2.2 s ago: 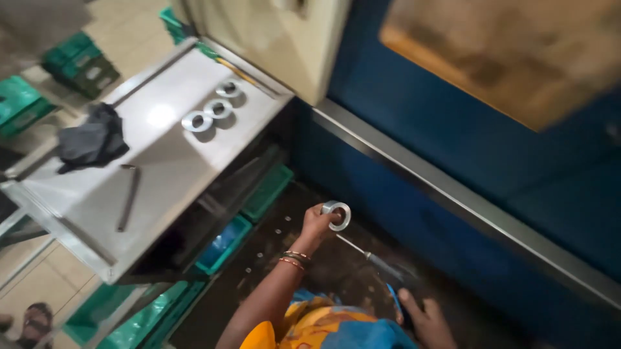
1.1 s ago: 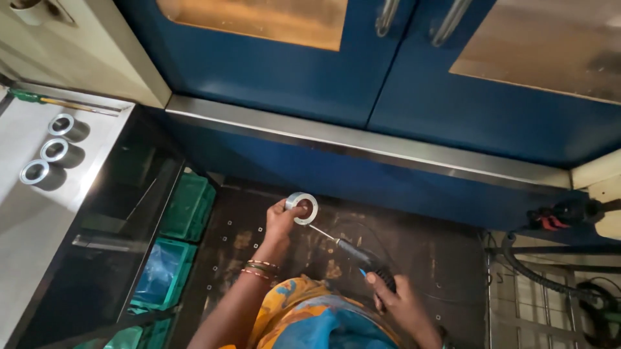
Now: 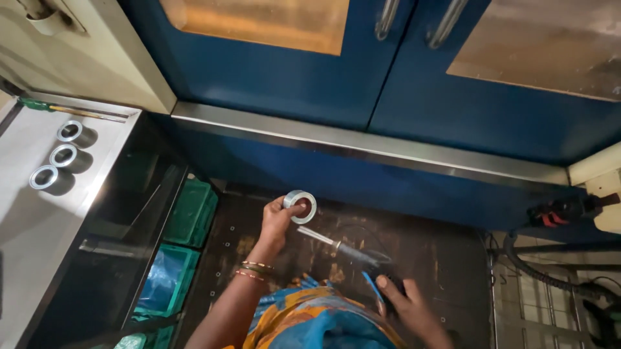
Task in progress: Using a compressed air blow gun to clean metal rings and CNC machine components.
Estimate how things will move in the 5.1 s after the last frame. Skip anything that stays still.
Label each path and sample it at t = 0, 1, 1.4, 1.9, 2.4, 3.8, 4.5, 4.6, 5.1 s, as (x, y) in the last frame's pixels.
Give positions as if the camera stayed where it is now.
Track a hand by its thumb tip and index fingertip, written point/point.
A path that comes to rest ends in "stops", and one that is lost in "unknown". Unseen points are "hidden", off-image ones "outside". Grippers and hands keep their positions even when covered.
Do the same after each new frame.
shiny metal ring: (300, 207) (311, 213) (306, 205) (297, 206) (300, 207) (293, 211) stops
black air blow gun with blue trigger: (363, 259) (375, 251) (377, 262) (374, 262) (365, 253) (363, 262) stops
left hand: (304, 207)/(302, 200) (314, 216)/(309, 207) (309, 205)/(306, 201) (302, 208)/(299, 201) (302, 211)/(298, 203) (297, 213)/(295, 206) stops
right hand: (378, 279)/(382, 302) (385, 275)/(386, 290) (389, 280)/(393, 300) (384, 281)/(385, 291) (372, 275)/(375, 265) (369, 286)/(379, 272) (369, 282)/(372, 287) (371, 283)/(372, 281) (366, 285)/(374, 269)

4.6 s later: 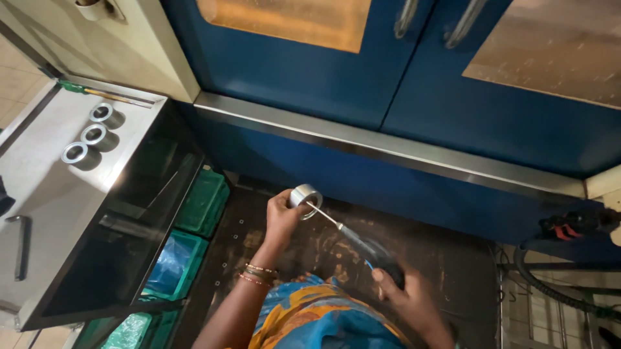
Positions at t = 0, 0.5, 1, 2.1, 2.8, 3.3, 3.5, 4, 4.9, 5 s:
shiny metal ring: (307, 201) (304, 199) (298, 195) (301, 195) (302, 194) (299, 193) stops
left hand: (308, 204)/(306, 196) (307, 203)/(304, 194) (302, 196)/(299, 188) (304, 193)/(303, 186) (305, 197)/(302, 190) (303, 194)/(300, 188) (302, 194)/(299, 186) (302, 192)/(300, 187) (295, 192)/(292, 185) (299, 195)/(296, 189)
right hand: (374, 272)/(376, 272) (370, 273)/(378, 261) (364, 276)/(376, 261) (375, 272)/(386, 260) (373, 268)/(378, 265) (369, 272)/(377, 258) (369, 272)/(377, 260) (370, 277)/(379, 263) (368, 276)/(380, 259) (366, 272)/(380, 255)

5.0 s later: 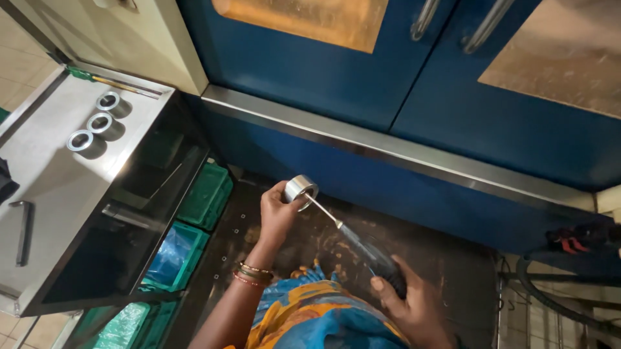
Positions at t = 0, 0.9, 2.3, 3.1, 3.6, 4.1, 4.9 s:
shiny metal ring: (302, 192) (296, 198) (281, 199) (302, 205) (300, 202) (305, 197) (312, 194)
black air blow gun with blue trigger: (368, 251) (370, 254) (362, 264) (367, 263) (374, 263) (373, 264) (374, 259)
left hand: (305, 195)/(303, 188) (299, 197)/(297, 189) (284, 201)/(278, 195) (303, 207)/(302, 199) (304, 203)/(303, 194) (308, 198)/(307, 189) (315, 197)/(312, 187)
right hand: (371, 277)/(385, 260) (370, 277)/(384, 270) (373, 287)/(378, 277) (368, 288)/(382, 274) (376, 291)/(384, 282) (372, 286)/(385, 281) (381, 289)/(395, 269)

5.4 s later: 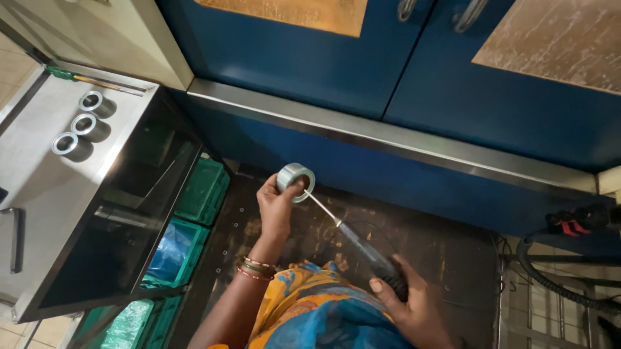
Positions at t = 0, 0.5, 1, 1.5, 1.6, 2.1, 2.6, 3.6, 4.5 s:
shiny metal ring: (296, 182) (300, 183) (300, 181) (228, 189) (189, 187) (47, 197) (43, 194) stops
shiny metal ring: (67, 145) (67, 145) (67, 145) (67, 145) (67, 145) (67, 145) (67, 145) (211, 135) (289, 144)
black air blow gun with blue trigger: (368, 250) (373, 247) (392, 239) (349, 206) (331, 204) (288, 177) (294, 174) (290, 166) (342, 186)
left hand: (299, 184)/(296, 175) (302, 184)/(300, 175) (306, 181)/(304, 174) (239, 190)/(236, 185) (203, 191)/(201, 189) (55, 203)/(62, 207) (60, 165)/(55, 172) (216, 141)/(214, 139) (294, 150)/(292, 143)
right hand: (371, 280)/(380, 269) (378, 274)/(390, 257) (407, 268)/(407, 274) (360, 215)/(348, 230) (344, 214)/(339, 232) (295, 185)/(301, 206) (300, 181)/(306, 196) (301, 174)/(299, 186) (342, 201)/(349, 218)

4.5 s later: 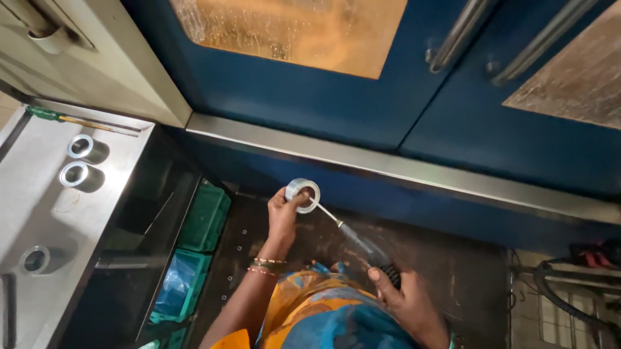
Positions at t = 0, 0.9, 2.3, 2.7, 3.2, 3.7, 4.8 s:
shiny metal ring: (303, 195) (316, 207) (304, 211) (312, 212) (311, 210) (312, 205) (316, 209)
black air blow gun with blue trigger: (366, 248) (370, 275) (382, 275) (369, 283) (376, 280) (378, 284) (388, 276)
left hand: (307, 197)/(304, 189) (318, 206)/(315, 200) (308, 210)/(305, 202) (314, 211)/(312, 202) (312, 207)/(310, 200) (314, 202)/(312, 193) (318, 208)/(317, 199)
right hand: (369, 270)/(375, 281) (391, 289)/(394, 314) (393, 298)/(396, 281) (390, 303)/(395, 294) (394, 297)/(394, 302) (391, 305)/(399, 286) (401, 300)/(398, 303)

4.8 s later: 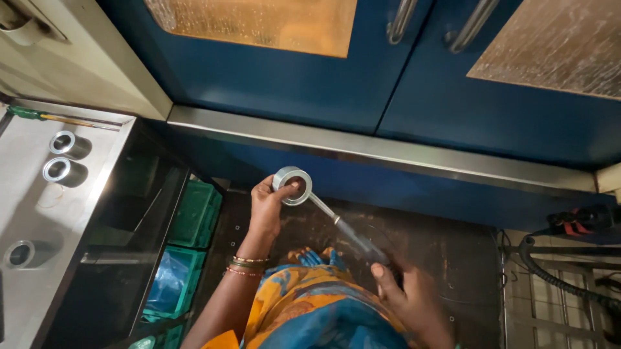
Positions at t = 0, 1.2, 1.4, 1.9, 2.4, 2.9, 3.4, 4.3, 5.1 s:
shiny metal ring: (292, 185) (291, 182) (290, 186) (289, 179) (297, 183) (286, 177) (288, 179) (289, 176) (291, 171)
black air blow gun with blue trigger: (365, 246) (363, 248) (366, 249) (357, 256) (362, 251) (358, 258) (369, 250) (363, 253) (359, 254)
left hand: (296, 187)/(295, 178) (298, 186)/(293, 177) (293, 186)/(291, 177) (293, 179)/(289, 169) (302, 189)/(297, 179) (290, 179)/(286, 169) (290, 181)/(288, 171) (293, 177)/(289, 167) (293, 172)/(288, 161)
right hand: (376, 267)/(376, 273) (374, 272)/(381, 257) (377, 272)/(385, 260) (371, 276)/(379, 260) (379, 282)/(388, 259) (371, 283)/(382, 262) (380, 277)/(387, 258) (383, 278)/(388, 257) (374, 279)/(380, 262)

